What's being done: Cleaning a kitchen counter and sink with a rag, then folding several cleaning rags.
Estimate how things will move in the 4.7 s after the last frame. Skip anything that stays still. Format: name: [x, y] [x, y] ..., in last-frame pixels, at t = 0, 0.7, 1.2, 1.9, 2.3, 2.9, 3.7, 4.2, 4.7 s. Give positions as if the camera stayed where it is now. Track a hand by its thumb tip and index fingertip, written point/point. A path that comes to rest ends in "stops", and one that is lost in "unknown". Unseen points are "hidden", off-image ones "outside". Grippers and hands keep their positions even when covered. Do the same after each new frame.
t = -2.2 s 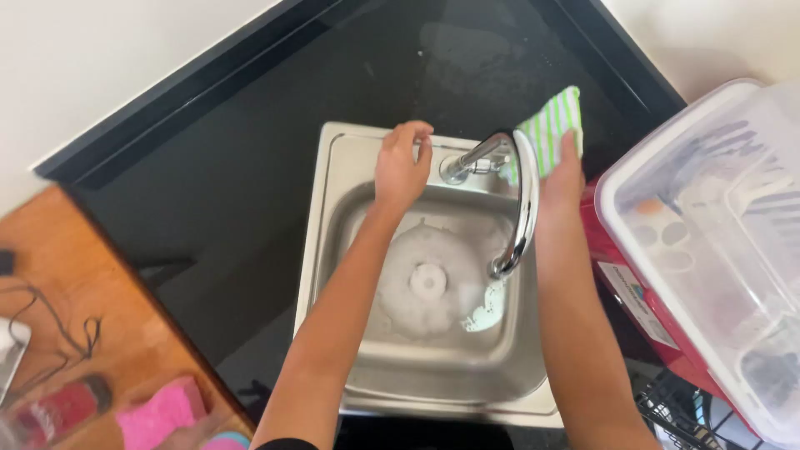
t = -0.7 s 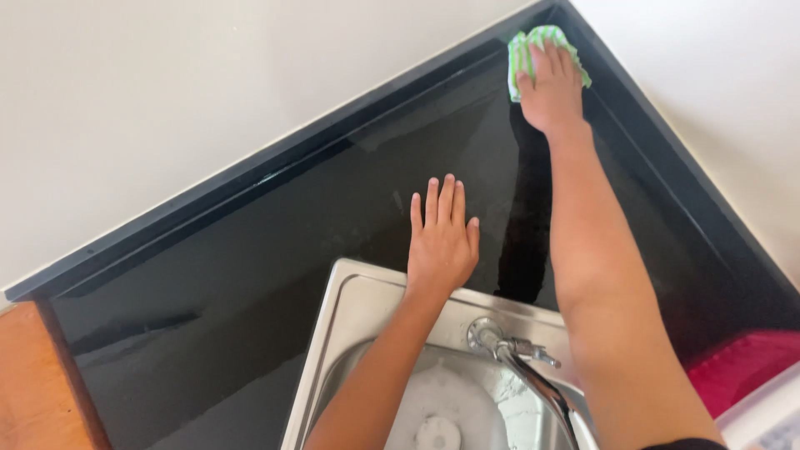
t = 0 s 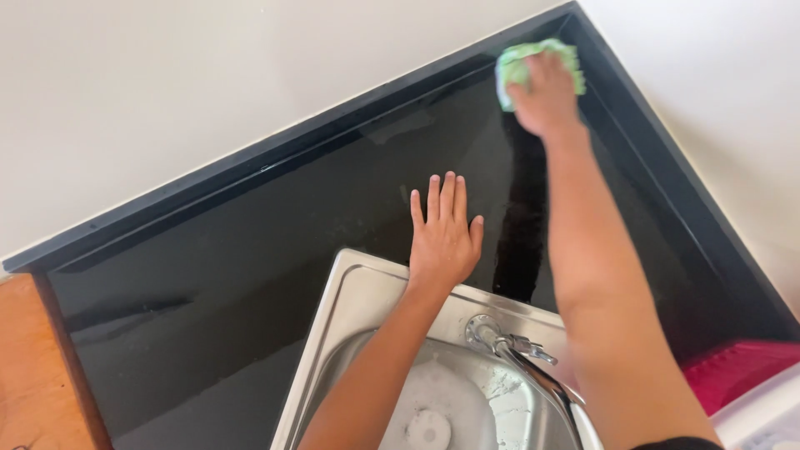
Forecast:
green and white striped rag: [538, 71] [401, 126] [499, 87] [676, 261] [550, 222] [500, 144] [525, 183] [254, 196] [514, 207]
left hand: [479, 219]/[458, 178] [478, 220]/[461, 180] [479, 221]/[461, 181] [477, 221]/[461, 178] [476, 218]/[461, 178] [484, 211]/[464, 168] [541, 214]/[554, 181] [287, 220]/[277, 182] [532, 239]/[542, 201]
right hand: [511, 86]/[530, 53] [381, 158]/[382, 116] [467, 108]/[469, 77] [642, 240]/[687, 237] [507, 245]/[521, 206] [476, 181]/[478, 143] [557, 273]/[585, 249] [562, 265]/[581, 241] [560, 263]/[589, 238]

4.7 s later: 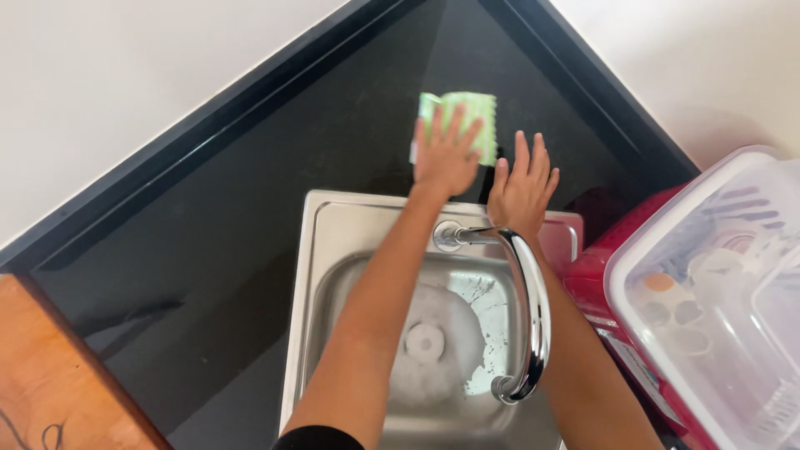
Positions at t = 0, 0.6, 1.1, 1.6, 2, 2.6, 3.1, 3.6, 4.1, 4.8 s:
green and white striped rag: [456, 127] [476, 131] [565, 107] [492, 142] [428, 131] [568, 124] [556, 167] [555, 169] [553, 170] [468, 107]
chrome faucet handle: [484, 227] [484, 227] [484, 227] [484, 227] [484, 227] [484, 227] [484, 227] [492, 246] [487, 241] [487, 241]
left hand: [477, 152]/[480, 117] [384, 175]/[372, 147] [382, 178]/[372, 150] [382, 177]/[370, 147] [383, 177]/[373, 148] [385, 176]/[374, 148] [384, 178]/[373, 152] [501, 253]/[498, 248] [421, 236]/[415, 242] [469, 135]/[474, 104]
right hand: [502, 163]/[522, 137] [449, 150]/[454, 121] [537, 102]/[558, 81] [464, 166]/[471, 128] [412, 170]/[401, 140] [535, 129]/[564, 111] [523, 183]/[546, 161] [522, 179]/[547, 158] [519, 181]/[544, 159] [543, 184]/[558, 165]

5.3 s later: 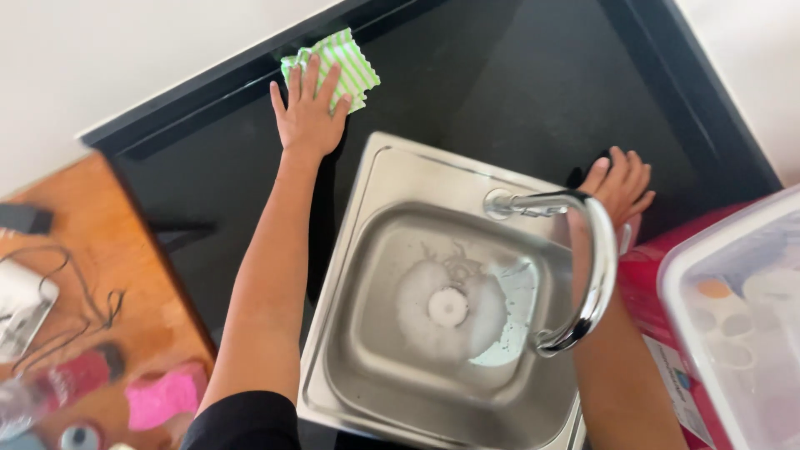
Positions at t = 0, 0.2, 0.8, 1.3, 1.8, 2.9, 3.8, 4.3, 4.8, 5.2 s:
green and white striped rag: [330, 72] [296, 119] [298, 283] [354, 431] outside [584, 373] [538, 442] stops
round metal sink strainer: [448, 306] [448, 306] [448, 306] [448, 306] [448, 306] [448, 306] [446, 291] [448, 291] [456, 324] [471, 335]
left hand: [347, 97]/[335, 62] [318, 140]/[301, 107] [320, 303]/[315, 271] outside/[373, 413] outside outside/[487, 425] [431, 288]/[435, 293] [438, 292]/[440, 294] [456, 323]/[456, 311] [469, 341]/[467, 327]
right hand: [602, 159]/[609, 153] [600, 162]/[612, 150] [398, 330]/[404, 305] [355, 427]/[375, 390] outside/[532, 436] [548, 379]/[571, 346] [512, 436]/[512, 422] stops

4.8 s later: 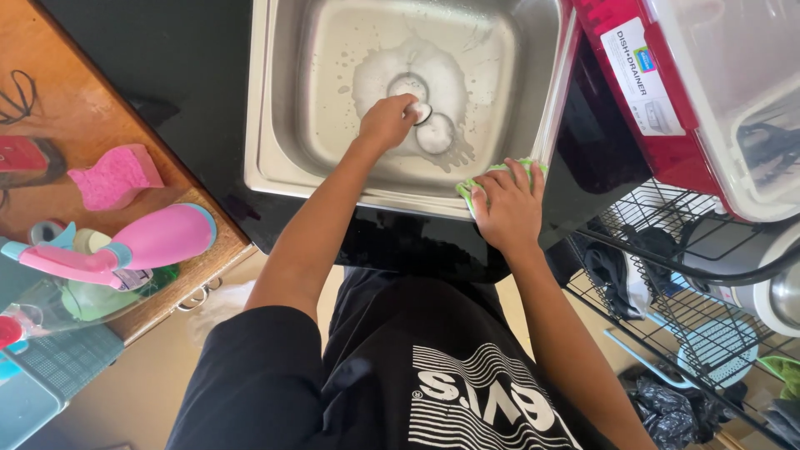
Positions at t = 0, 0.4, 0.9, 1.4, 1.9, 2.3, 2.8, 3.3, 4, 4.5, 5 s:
round metal sink strainer: [418, 112] [436, 126] [440, 134] [448, 139] [415, 81] [423, 78] [399, 75] [412, 88] [401, 97] [406, 79] [364, 90]
small black rubber stopper: hidden hidden hidden hidden hidden hidden hidden [443, 74] [411, 76] [388, 82] [367, 87]
left hand: [417, 109]/[417, 101] [435, 133]/[432, 120] [444, 127]/[429, 103] [447, 147]/[462, 124] [401, 61]/[418, 64] [408, 60]/[424, 76] [385, 66]/[410, 65] [406, 72]/[415, 76] [389, 77]/[412, 81] [390, 74]/[410, 76] [361, 79]/[361, 64]
right hand: [478, 189]/[479, 182] [478, 188]/[478, 181] [489, 198]/[489, 181] [502, 22]/[511, 1] unknown

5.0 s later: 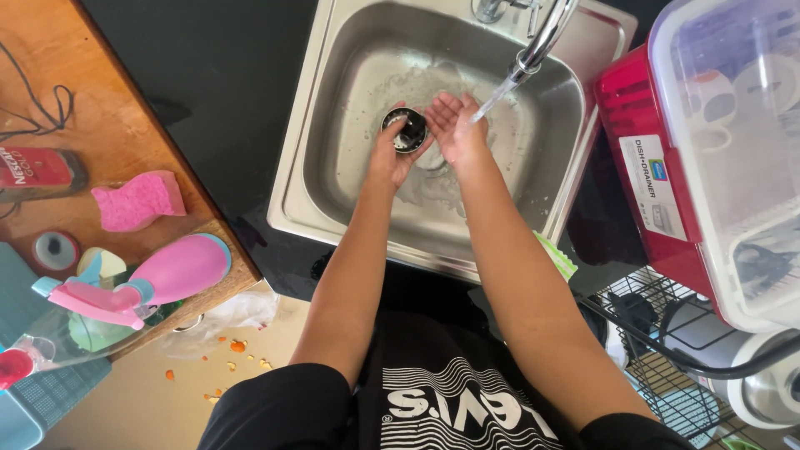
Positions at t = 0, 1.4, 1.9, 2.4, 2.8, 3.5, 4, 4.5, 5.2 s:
round metal sink strainer: [404, 130] [362, 124] [372, 128] [395, 144] [441, 181] [442, 182] [421, 157] [418, 151] [436, 149]
small black rubber stopper: [408, 127] [378, 121] [388, 126] [408, 151] hidden hidden hidden hidden [445, 155]
left hand: [404, 120]/[405, 105] [366, 117]/[357, 99] [376, 120]/[368, 103] [399, 141]/[389, 125] [441, 179]/[444, 160] [445, 183]/[451, 164] [421, 163]/[423, 141] [417, 156]/[417, 137] [439, 141]/[435, 133]
right hand: [464, 93]/[441, 96] [422, 143]/[432, 146] [443, 151]/[449, 145] [444, 128]/[448, 121] [428, 113]/[429, 95] [417, 90]/[403, 87] [464, 129]/[469, 123] [488, 107]/[500, 103] [430, 115]/[447, 126]

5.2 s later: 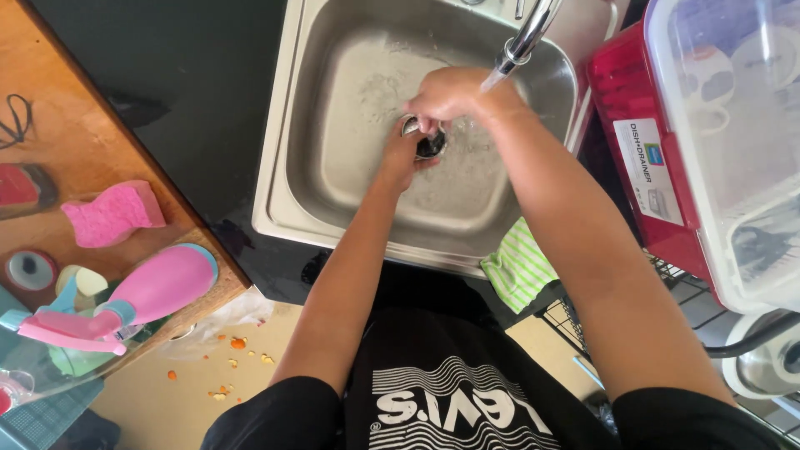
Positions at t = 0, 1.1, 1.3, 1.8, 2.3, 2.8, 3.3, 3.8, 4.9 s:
round metal sink strainer: [422, 136] [405, 105] [366, 101] [411, 123] [373, 126] [372, 132] [384, 137] [400, 149] [436, 208]
small black rubber stopper: [432, 141] [468, 126] [494, 119] [422, 97] [393, 105] [366, 114] [380, 120] [400, 133] hidden
left hand: [425, 127]/[421, 118] [397, 113]/[398, 97] [368, 104]/[358, 102] [407, 100]/[422, 99] [364, 100]/[383, 92] [368, 117]/[364, 97] [383, 123]/[378, 106] [404, 136]/[403, 122] [492, 118]/[502, 139]
right hand: [413, 102]/[432, 113] [472, 114]/[481, 117] [478, 122]/[501, 105] [410, 101]/[430, 90] [361, 93]/[379, 96] [414, 89]/[421, 79] [434, 148]/[442, 150] [432, 142]/[451, 147] [444, 188]/[444, 191]

